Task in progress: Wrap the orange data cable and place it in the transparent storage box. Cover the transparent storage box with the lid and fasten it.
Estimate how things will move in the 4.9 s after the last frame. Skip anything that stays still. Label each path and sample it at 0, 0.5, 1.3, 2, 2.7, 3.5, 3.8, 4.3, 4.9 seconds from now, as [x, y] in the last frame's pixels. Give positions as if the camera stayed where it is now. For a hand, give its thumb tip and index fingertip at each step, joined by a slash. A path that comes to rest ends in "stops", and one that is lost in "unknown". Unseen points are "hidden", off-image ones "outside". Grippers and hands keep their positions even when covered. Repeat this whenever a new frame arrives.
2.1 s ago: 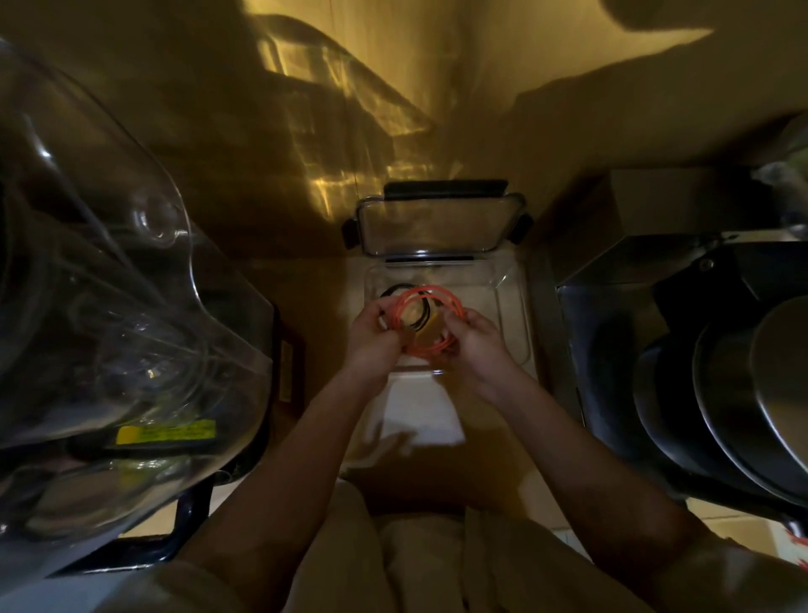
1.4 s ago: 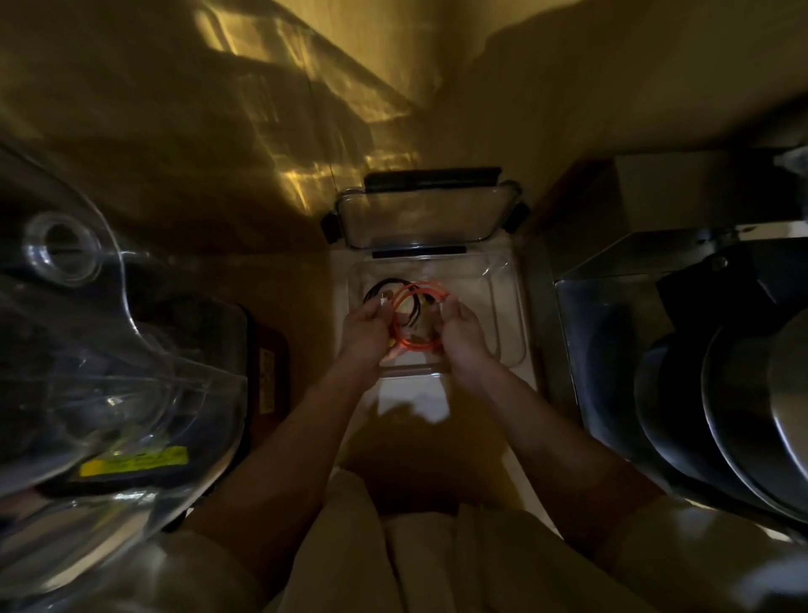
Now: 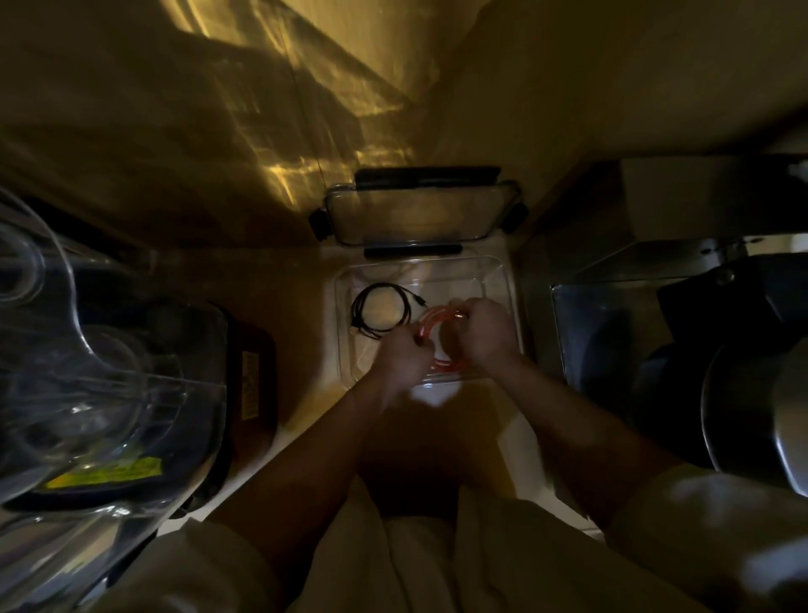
orange data cable: [443, 339] [446, 335] [450, 328] stops
clear lid with black latches: [420, 212] [420, 212] [420, 212] [422, 215] [424, 214] [425, 242] [422, 245] [421, 250] [421, 281]
left hand: [429, 344]/[437, 346] [409, 348]/[417, 332] [374, 306]/[383, 298] [323, 243]/[317, 230] [327, 229]/[320, 218] [316, 245]/[334, 231] [311, 246]/[325, 231] [293, 248]/[306, 236] [298, 281]/[286, 265]
right hand: [456, 323]/[449, 311] [456, 348]/[459, 327] [479, 314]/[466, 305] [500, 231]/[513, 220] [493, 222]/[496, 206] [507, 240]/[510, 221] [508, 240]/[507, 216] [511, 246]/[518, 214] [565, 285]/[546, 262]

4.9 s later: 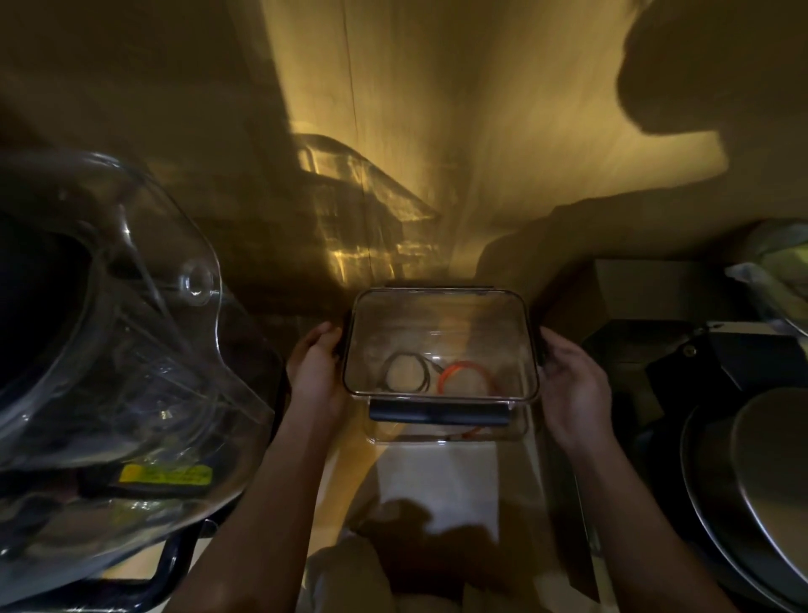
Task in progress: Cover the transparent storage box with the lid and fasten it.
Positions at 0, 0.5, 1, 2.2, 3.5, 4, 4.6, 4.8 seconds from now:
clear lid with black latches: [439, 345] [445, 369] [443, 381] [436, 415] stops
transparent storage box: [444, 387] [444, 387] [443, 389] [436, 422] stops
left hand: [342, 334]/[333, 323] [358, 340]/[379, 344] [372, 366]/[371, 353] [360, 396]/[366, 380] [364, 407]/[360, 403] [353, 409]/[352, 408] [360, 415]/[371, 424] [396, 422]/[373, 382]
right hand: [559, 353]/[542, 334] [540, 355]/[532, 348] [514, 376]/[514, 356] [517, 414]/[510, 392] [514, 427]/[507, 409] [516, 424]/[526, 409] [519, 427]/[504, 430] [497, 417]/[511, 377]

